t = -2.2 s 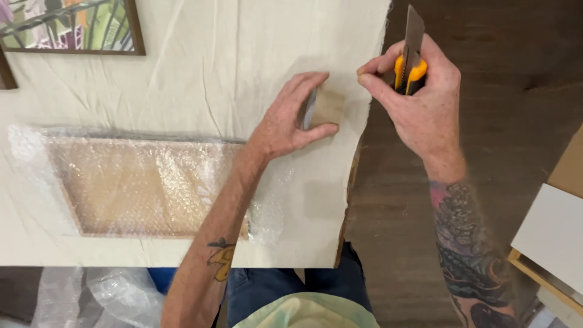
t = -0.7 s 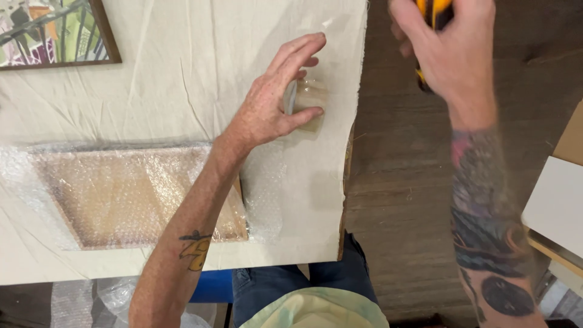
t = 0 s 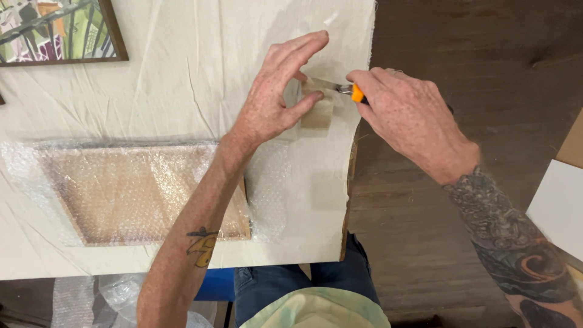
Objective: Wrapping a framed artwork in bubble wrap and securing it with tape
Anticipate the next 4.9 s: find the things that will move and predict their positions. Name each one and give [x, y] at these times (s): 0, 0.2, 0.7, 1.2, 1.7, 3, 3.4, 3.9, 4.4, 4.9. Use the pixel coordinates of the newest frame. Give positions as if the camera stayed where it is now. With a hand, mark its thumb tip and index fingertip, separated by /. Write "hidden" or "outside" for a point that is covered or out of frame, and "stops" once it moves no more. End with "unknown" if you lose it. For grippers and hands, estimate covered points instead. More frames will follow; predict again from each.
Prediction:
roll of packing tape: [316, 108] [316, 107] [316, 106] [317, 105] [320, 102] [310, 78] [296, 71] stops
yellow and black utility knife: [359, 92] [352, 90] [347, 88] [363, 86] [375, 70] [336, 35] [343, 26] [365, 42] stops
strip of clear tape: hidden hidden hidden hidden hidden hidden [200, 150] [229, 253] [251, 225] [270, 218]
left hand: [319, 92]/[323, 41] [318, 92]/[325, 41] [321, 91]/[325, 42] [321, 92]/[330, 45] [314, 88]/[319, 25] [297, 37]/outside [224, 179]/[180, 153] [239, 264]/[177, 276] [284, 255]/[250, 276] [283, 248]/[286, 238]
right hand: [362, 103]/[357, 83] [360, 98]/[355, 82] [357, 97]/[355, 86] [363, 85]/[354, 86] [361, 85]/[364, 71] [327, 49]/[316, 23] [341, 32]/outside [276, 195]/[252, 193] [262, 183]/[264, 181] [282, 152]/[272, 174]

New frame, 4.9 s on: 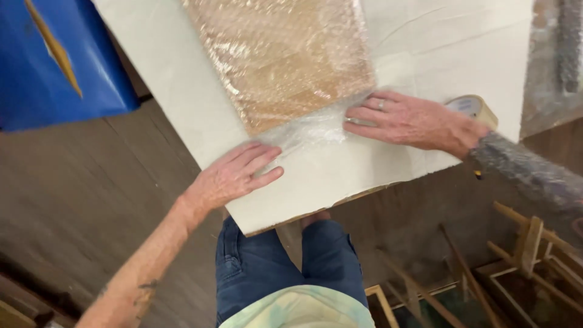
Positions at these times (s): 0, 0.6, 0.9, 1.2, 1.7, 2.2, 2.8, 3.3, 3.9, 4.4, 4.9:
bubble-wrapped framed artwork: [282, 50] [282, 50] [287, 47] [279, 48] [281, 33] [282, 30] [282, 24] [276, 19] [271, 9] stops
strip of clear tape: [296, 141] [268, 107] hidden hidden hidden hidden [341, 57] [332, 47] [301, 71] [290, 71] [295, 82]
left hand: [264, 172]/[282, 169] [256, 147]/[252, 133] [258, 143]/[253, 125] [246, 153]/[242, 127] [233, 121]/[192, 89] [318, 116]/[314, 108] [323, 94]/[345, 82] [310, 91]/[334, 76] [282, 69]/[290, 37] [268, 83]/[272, 63] [290, 109]/[288, 100]
right hand: [377, 125]/[352, 124] [376, 125]/[347, 110] [365, 112]/[350, 105] [356, 127]/[341, 121] [348, 92]/[343, 80] [343, 85]/[343, 77] [351, 77]/[363, 60] [340, 63]/[340, 51] [309, 94]/[309, 90] [304, 85]/[306, 79] [308, 77]/[304, 72]

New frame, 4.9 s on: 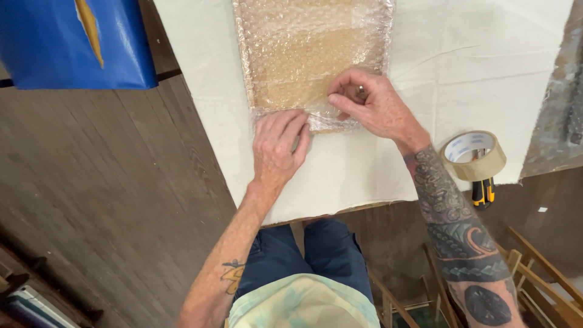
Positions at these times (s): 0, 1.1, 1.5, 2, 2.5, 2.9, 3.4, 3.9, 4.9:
bubble-wrapped framed artwork: [315, 51] [315, 51] [315, 51] [315, 51] [315, 51] [315, 51] [302, 20] outside [298, 85]
strip of clear tape: [317, 102] [315, 100] [315, 97] [315, 88] [311, 98] [322, 94] hidden hidden hidden
left hand: [307, 125]/[307, 117] [301, 106]/[300, 105] [306, 107]/[303, 108] [301, 104]/[287, 96] [301, 109]/[303, 98] [296, 111]/[295, 98] [348, 156]/[337, 146] [276, 145]/[266, 148] [255, 180]/[238, 169]
right hand: [330, 100]/[327, 94] [329, 106]/[331, 90] [327, 104]/[333, 88] [335, 94]/[345, 78] [313, 134]/[312, 104] [354, 110]/[368, 74] unknown

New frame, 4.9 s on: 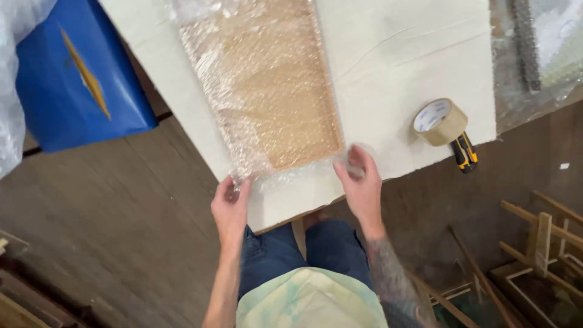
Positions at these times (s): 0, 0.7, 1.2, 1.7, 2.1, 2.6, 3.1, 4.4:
bubble-wrapped framed artwork: [264, 87] [268, 97] [263, 101] [265, 107] [264, 107] [261, 110] [260, 115] [261, 104]
left hand: [249, 181]/[233, 174] [258, 184]/[246, 172] [254, 183]/[228, 172] [264, 185]/[250, 177] [274, 175]/[271, 172] [270, 171]/[266, 172] [266, 184]/[270, 179] [270, 171]/[266, 170]
right hand: [334, 162]/[350, 151] [336, 163]/[346, 146] [331, 165]/[341, 157] [333, 162]/[328, 161] [327, 157]/[323, 152] [310, 168]/[303, 160] [299, 170]/[295, 169] [289, 165]/[289, 160]

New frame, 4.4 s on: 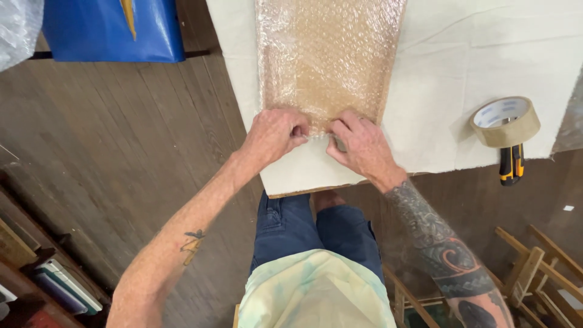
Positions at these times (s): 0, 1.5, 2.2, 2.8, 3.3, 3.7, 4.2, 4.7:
left hand: [306, 139]/[302, 136] [275, 140]/[277, 137] [272, 130]/[271, 127] [290, 155]/[299, 142] [308, 138]/[302, 129] [314, 134]/[302, 132] stops
right hand: [328, 137]/[330, 131] [316, 132]/[321, 130] [314, 130]/[317, 128] [315, 129]/[319, 127] [316, 127]/[321, 121] [349, 136]/[357, 121] [365, 149]/[369, 137] [370, 138]/[375, 132]

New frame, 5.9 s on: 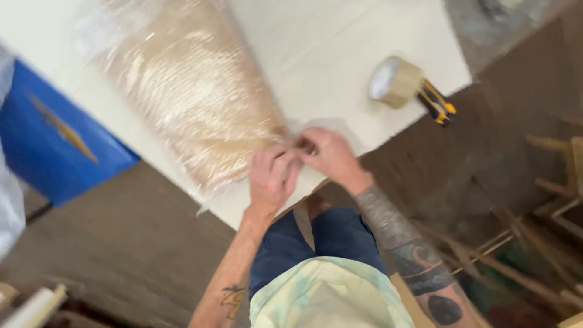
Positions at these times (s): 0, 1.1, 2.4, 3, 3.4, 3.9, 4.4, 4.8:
roll of packing tape: [396, 82] [395, 105] [383, 124] [436, 110] [439, 108] [374, 131] [397, 122] [392, 122]
yellow and black utility knife: [435, 102] [430, 106] [438, 91] [449, 78] [484, 80] [452, 69] [465, 57] [425, 121]
bubble-wrapped framed artwork: [191, 96] [226, 69] stops
left hand: [295, 159]/[295, 154] [396, 107]/[398, 82] [392, 120]/[384, 84] [399, 136]/[374, 95] [409, 124]/[401, 74] [378, 131]/[376, 105] [400, 119]/[424, 77] [386, 110]/[429, 69]
right hand: [300, 154]/[298, 142] [427, 117]/[436, 95] [417, 91]/[421, 89] [429, 75]/[433, 82] [460, 69]/[469, 72] [432, 68]/[436, 77] [443, 57]/[453, 55] [423, 127]/[432, 117]

